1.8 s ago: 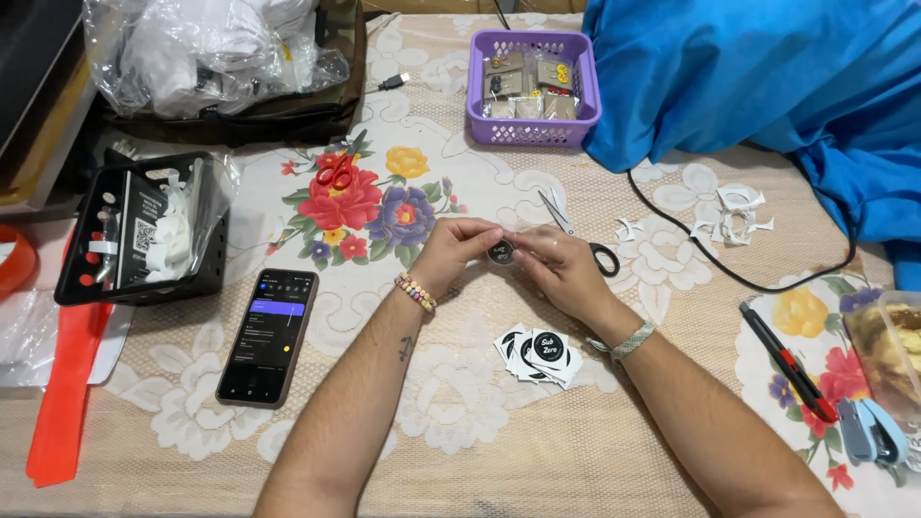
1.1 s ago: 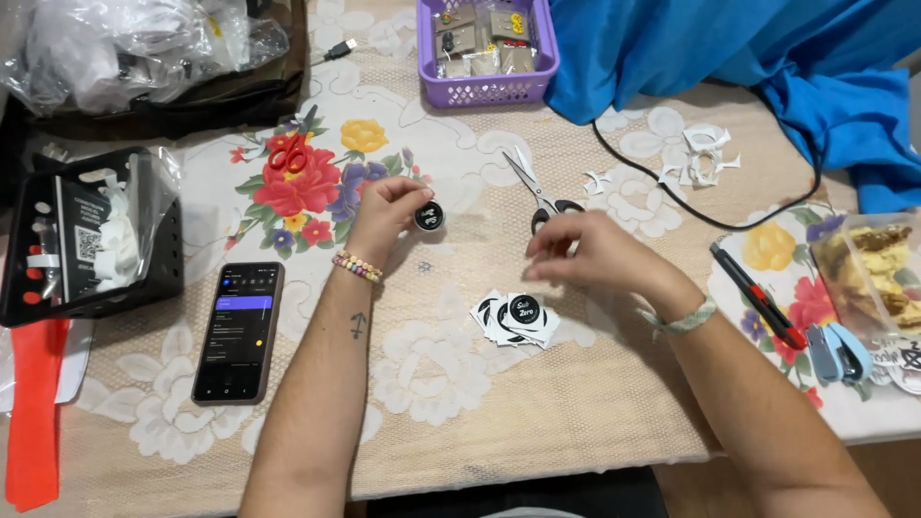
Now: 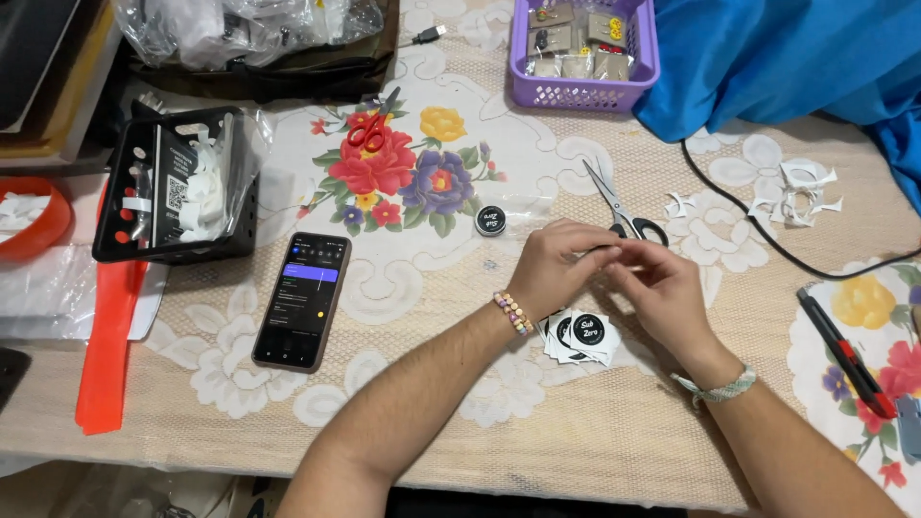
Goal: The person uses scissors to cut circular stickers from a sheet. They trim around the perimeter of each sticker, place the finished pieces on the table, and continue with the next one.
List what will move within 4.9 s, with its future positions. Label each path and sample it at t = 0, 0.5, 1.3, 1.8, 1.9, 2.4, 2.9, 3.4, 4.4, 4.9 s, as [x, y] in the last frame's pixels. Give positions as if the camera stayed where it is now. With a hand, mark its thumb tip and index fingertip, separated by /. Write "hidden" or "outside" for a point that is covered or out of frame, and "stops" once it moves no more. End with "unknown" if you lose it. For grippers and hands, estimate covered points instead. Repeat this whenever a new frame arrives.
black-handled scissors: [617, 213] [614, 213] [705, 177] [888, 231] [890, 229] [905, 247] [719, 273] [714, 269] [708, 265] [696, 257]
round black sticker on square white backing: [604, 255] [614, 229] [645, 139] [717, 226] [720, 221] [727, 223] [699, 205] [710, 212] [704, 208] [685, 200]
left hand: [616, 250]/[621, 241] [582, 229]/[598, 217] [688, 142]/[686, 124] [759, 247]/[754, 228] [769, 233]/[757, 223] [784, 239]/[775, 228] [738, 204]/[670, 262] [747, 211]/[682, 275] [736, 208]/[689, 262] [713, 204]/[678, 236]
right hand: [606, 262]/[612, 249] [632, 238]/[638, 209] [659, 215]/[672, 173] [747, 258]/[808, 256] [746, 256]/[814, 254] [752, 256]/[805, 264] [650, 315]/[676, 304] [644, 303]/[673, 304] [640, 293]/[671, 300] [641, 294]/[667, 295]

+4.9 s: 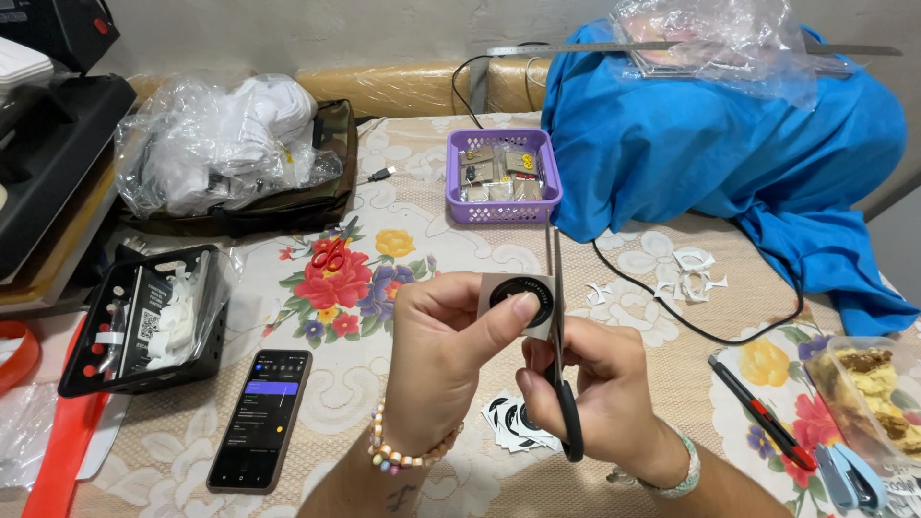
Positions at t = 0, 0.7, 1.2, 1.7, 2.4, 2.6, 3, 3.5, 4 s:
round black sticker on square white backing: [520, 302] [524, 305] [525, 305] [517, 304] [526, 312] [526, 312] [521, 315] [515, 318] [514, 322]
left hand: [534, 304]/[518, 327] [540, 301]/[529, 342] [538, 300]/[528, 337] [533, 300]/[530, 314] [541, 309]/[539, 318] [542, 312]/[543, 313] [538, 312]/[537, 316] [532, 317]/[531, 320] [532, 324]/[525, 334]
right hand: [525, 372]/[541, 372] [520, 371]/[541, 372] [521, 370]/[541, 369] [523, 371]/[538, 369] [529, 368]/[545, 366] [533, 368]/[548, 367] [541, 375]/[549, 375] [543, 383]/[554, 380] [555, 388]/[576, 391]

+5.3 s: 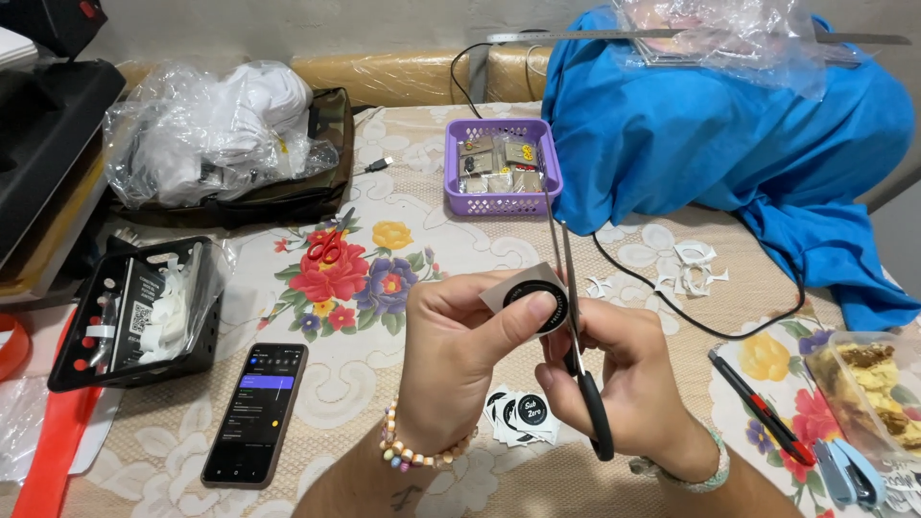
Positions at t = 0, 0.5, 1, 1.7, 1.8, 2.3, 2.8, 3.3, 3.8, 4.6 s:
black-handled scissors: [574, 328] [572, 322] [576, 332] [588, 343] [591, 346] [559, 337] [569, 332] [571, 333] [568, 330] [577, 338]
round black sticker on square white backing: [534, 305] [529, 307] [527, 310] [533, 320] [534, 323] [517, 296] [530, 305] [529, 308] stops
left hand: [553, 302]/[549, 320] [549, 303]/[557, 293] [549, 312]/[554, 295] [554, 326]/[556, 314] [557, 329]/[555, 321] [539, 293]/[543, 282] [554, 304]/[551, 324] [553, 307]/[552, 314] [547, 313]/[549, 302] [551, 319]/[553, 309]
right hand: [543, 368]/[561, 368] [545, 371]/[565, 374] [556, 381]/[572, 383] [582, 392]/[611, 401] [588, 396]/[615, 404] [529, 375]/[546, 375] [531, 370]/[556, 368] [542, 372]/[561, 372] [546, 380]/[559, 378] [562, 385]/[579, 388]

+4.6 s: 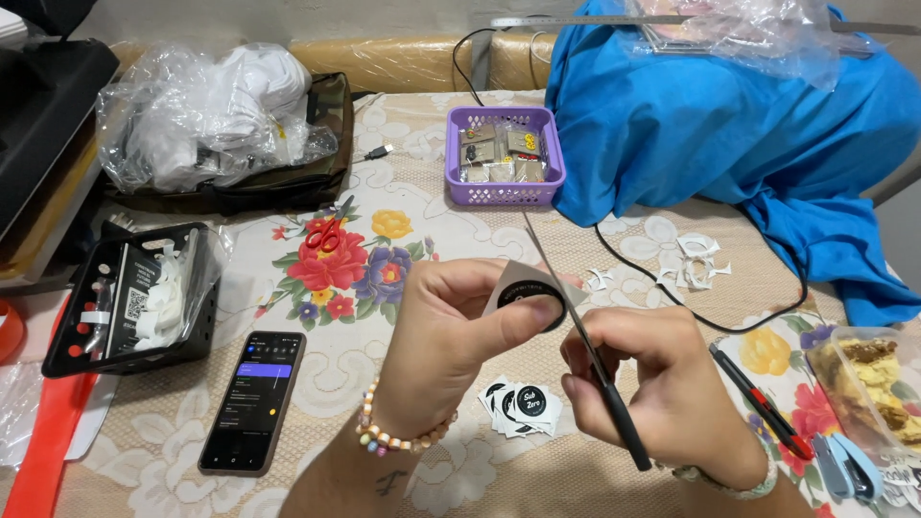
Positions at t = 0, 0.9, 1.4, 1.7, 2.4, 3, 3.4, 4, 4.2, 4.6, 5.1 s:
left hand: [556, 311]/[558, 301] [553, 294]/[556, 291] [558, 294]/[555, 316] [559, 297]/[561, 299] [557, 302]/[559, 297] [561, 311]/[558, 308] [569, 317]/[566, 306] [550, 289]/[554, 289] [551, 292]/[551, 292] stops
right hand: [565, 379]/[582, 382] [542, 363]/[563, 362] [546, 362]/[571, 362] [553, 365]/[569, 363] [565, 375]/[578, 372] [578, 380]/[603, 387] [592, 385]/[619, 390] [557, 360]/[574, 361] [556, 359]/[572, 357] [554, 359]/[576, 359] [569, 362]/[592, 370]

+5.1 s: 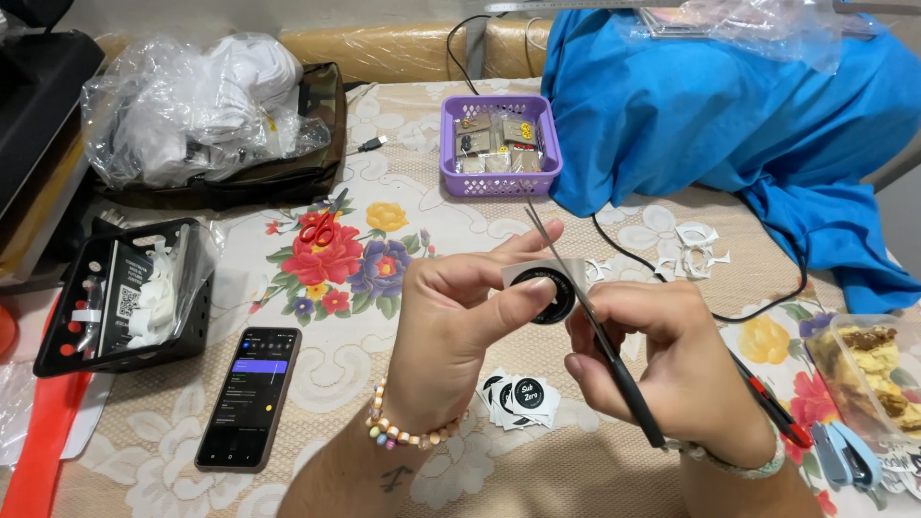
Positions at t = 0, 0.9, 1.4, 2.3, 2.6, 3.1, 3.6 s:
black-handled scissors: [590, 314] [598, 323] [566, 308] [570, 303] [571, 302] [575, 314] [580, 318]
round black sticker on square white backing: [541, 294] [543, 307] [520, 270] [531, 277] [530, 276] [526, 282] [524, 288]
left hand: [550, 291]/[550, 288] [561, 303]/[556, 300] [532, 272]/[542, 264] [545, 276]/[549, 287] [547, 277]/[548, 288] [545, 289]/[543, 281] [547, 296]/[544, 283]
right hand: [567, 355]/[590, 363] [587, 371]/[629, 384] [535, 352]/[552, 356] [537, 345]/[558, 349] [541, 344]/[560, 346] [545, 353]/[562, 354] [556, 362]/[576, 365]

